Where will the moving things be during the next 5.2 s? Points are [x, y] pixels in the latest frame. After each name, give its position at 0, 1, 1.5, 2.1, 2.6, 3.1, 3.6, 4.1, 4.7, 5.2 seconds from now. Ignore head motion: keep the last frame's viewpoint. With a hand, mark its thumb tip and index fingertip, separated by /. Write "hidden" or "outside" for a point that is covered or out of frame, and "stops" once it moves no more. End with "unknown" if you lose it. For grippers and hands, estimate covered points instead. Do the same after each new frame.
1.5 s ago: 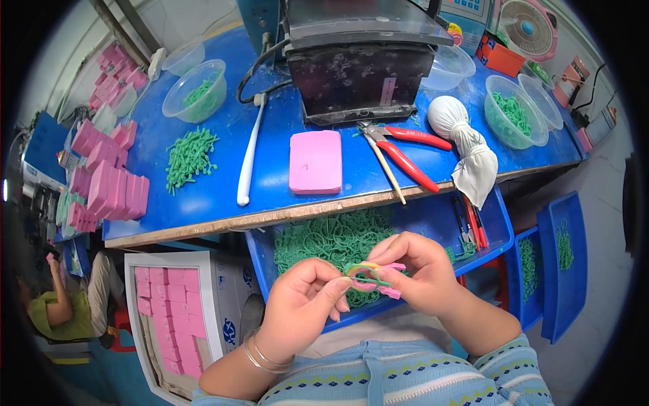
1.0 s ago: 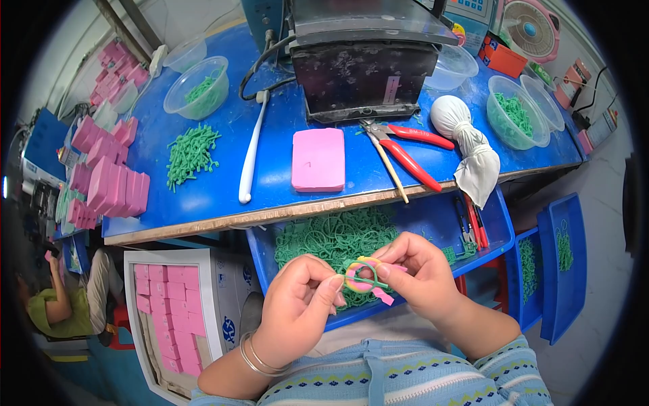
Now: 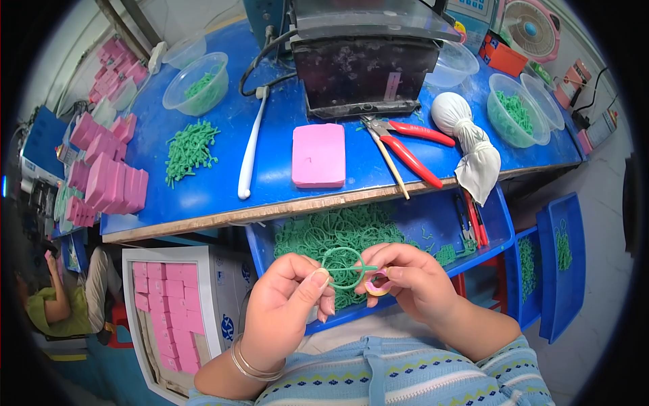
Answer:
green wax ring: [343, 268] [362, 278] stops
pink and yellow ring-shaped mold insert: [378, 284] [384, 298] [383, 300] [383, 300] [375, 307] [388, 295] [394, 298] stops
left hand: [319, 278]/[318, 279] [341, 287]/[336, 288] [341, 289]/[334, 288] [339, 288]/[332, 288] [340, 293]/[337, 280] [345, 294]/[347, 289] [344, 292]/[342, 294] stops
right hand: [384, 273]/[370, 264] [358, 302]/[353, 290] [360, 306]/[351, 294] [358, 306]/[347, 294] [373, 282]/[366, 287] [357, 304]/[357, 285] [361, 305]/[356, 297] [361, 308]/[356, 300] [361, 308]/[358, 301] [362, 305]/[356, 295]

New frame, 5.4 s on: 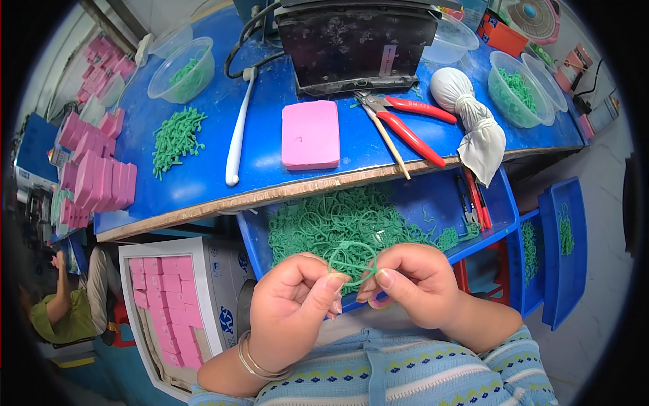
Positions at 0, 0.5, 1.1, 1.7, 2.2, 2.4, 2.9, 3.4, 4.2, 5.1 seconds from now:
green wax ring: [352, 263] [347, 283] [356, 276] [356, 275] [355, 274] [350, 276] [350, 278] [216, 140] hidden hidden
pink and yellow ring-shaped mold insert: [379, 300] hidden hidden hidden hidden hidden hidden [383, 265] [372, 131] [379, 124]
pink silicone mold: [310, 135] [310, 135] [310, 135] [310, 135] [310, 135] [310, 135] [310, 135] [310, 135] [316, 136] [341, 379]
left hand: [335, 282]/[335, 282] [354, 303]/[352, 263] [359, 303]/[365, 271] [358, 298]/[370, 272] stops
right hand: [375, 281]/[368, 283] [370, 287]/[366, 282] [373, 271]/[363, 261] [374, 268]/[366, 258] [374, 268]/[366, 258] [368, 273]/[358, 264] [367, 275]/[356, 265] [379, 256]/[367, 242] [379, 136]/[369, 120] [350, 340]/[325, 330]

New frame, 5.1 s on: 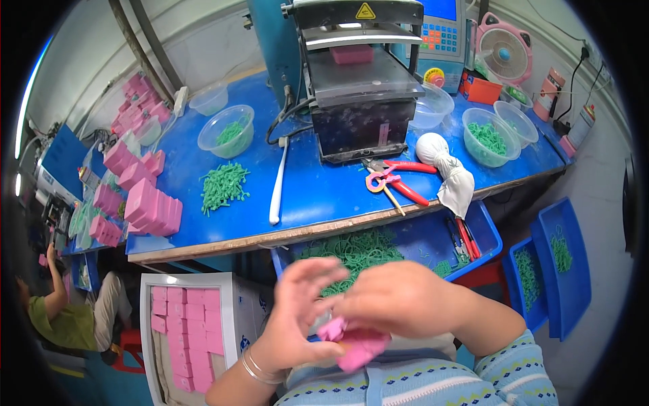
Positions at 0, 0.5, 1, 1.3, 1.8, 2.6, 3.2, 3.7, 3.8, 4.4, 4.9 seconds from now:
pink silicone mold: [355, 343] [255, 290] [238, 316] [257, 339] [274, 335] [277, 313] [261, 306] [238, 303] [228, 307] [244, 316] [249, 314]
white toothbrush: [279, 181] [279, 181] [300, 173] [333, 286] [357, 313] [331, 325] [328, 323] [341, 323] [348, 317] [354, 316] [356, 318]
left hand: [347, 356]/[323, 262] [228, 269]/[262, 260] [207, 293]/[246, 305] [232, 318]/[270, 324] [249, 313]/[287, 325] [250, 289]/[297, 299] [231, 289]/[283, 293] [203, 288]/[254, 290] [184, 290]/[228, 288] [206, 297]/[251, 300] [217, 293]/[246, 303]
right hand: [361, 327]/[342, 314] [302, 318]/[298, 302] [321, 194]/[318, 173] [365, 301]/[360, 285] [371, 315]/[380, 309] [358, 337]/[364, 328] [356, 336]/[365, 327] [365, 331]/[363, 317] [378, 320]/[371, 306] [386, 316]/[367, 305] [391, 322]/[369, 309]

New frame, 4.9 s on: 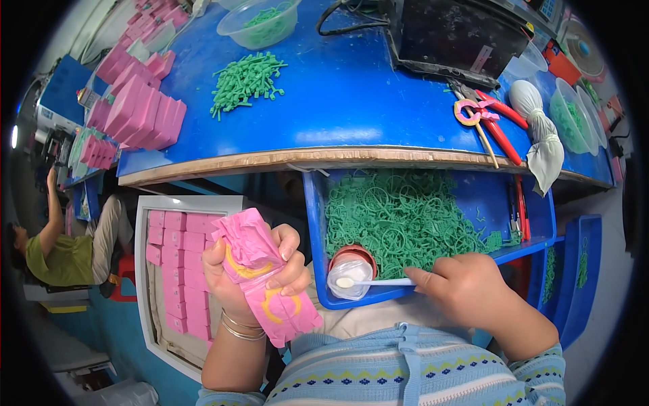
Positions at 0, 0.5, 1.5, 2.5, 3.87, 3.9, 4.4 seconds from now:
pink silicone mold: [266, 277] [272, 281] [329, 280] [310, 280] [312, 274] [309, 272] [308, 264]
white toothbrush: [398, 282] [405, 282] [388, 283] [391, 296] [370, 292] [371, 293] [389, 272]
left hand: [219, 234]/[261, 254] [216, 240]/[283, 258] [287, 233]/[355, 258] [254, 232]/[336, 258] [256, 225]/[335, 245] [253, 226]/[333, 244] [267, 216]/[320, 216]
right hand: [436, 295]/[416, 273] [427, 292]/[432, 281] [418, 307]/[425, 293] [419, 316]/[437, 296] [398, 312]/[412, 296] [398, 313]/[412, 297] [417, 285]/[433, 268]

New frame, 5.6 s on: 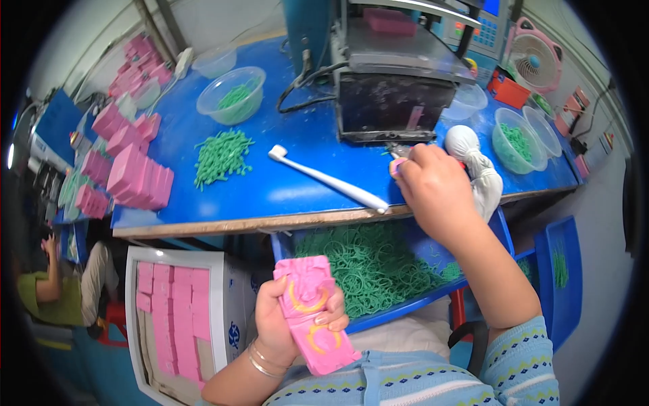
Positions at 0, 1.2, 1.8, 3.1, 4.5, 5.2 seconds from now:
pink and yellow ring-shaped mold insert: [400, 167] [348, 301] [353, 304] [368, 301] hidden hidden
pink silicone mold: [313, 315] [356, 313] [355, 320] [366, 322] [359, 289] [355, 297]
left hand: [278, 273]/[327, 290] [353, 314]/[343, 285] [352, 312]/[344, 294] [357, 318]/[351, 304] [351, 304]/[336, 293] [345, 319]/[337, 289]
right hand: [407, 179]/[410, 175] [359, 304]/[359, 288] [357, 313]/[364, 299] [366, 316]/[358, 292] [372, 294]/[374, 264] [369, 312]/[362, 287]

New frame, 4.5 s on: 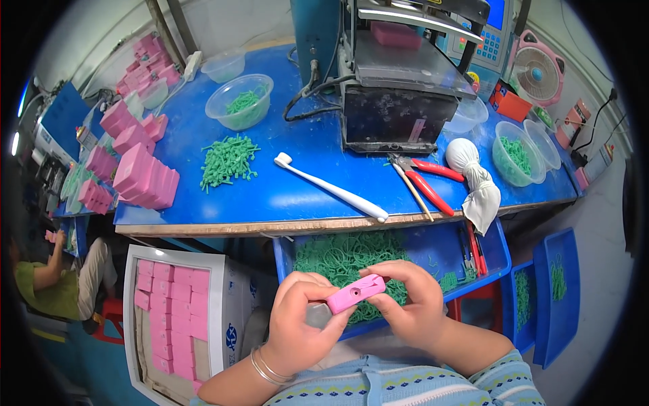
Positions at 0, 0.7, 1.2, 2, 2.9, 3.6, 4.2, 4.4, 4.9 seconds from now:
pink silicone mold: [356, 293] [351, 301] [316, 295] [286, 279] [318, 291] [356, 303] [362, 292] [279, 251] [223, 209]
white toothbrush: [332, 189] [332, 189] [327, 186] [473, 206] [489, 180] [488, 175] stops
left hand: [347, 308]/[333, 297] [341, 322]/[334, 292] [354, 337]/[327, 258] [248, 272]/[324, 263] [330, 328]/[306, 265] [367, 336]/[339, 263] [356, 292]/[367, 278] [314, 265]/[292, 222] [236, 226]/[218, 174]
right hand: [368, 298]/[371, 269] [365, 316]/[358, 292] [354, 236]/[361, 207] [477, 251]/[485, 235] [489, 230]/[496, 213] [492, 242]/[498, 230] [365, 310]/[364, 282] [442, 119]/[398, 136] [484, 185]/[427, 165]

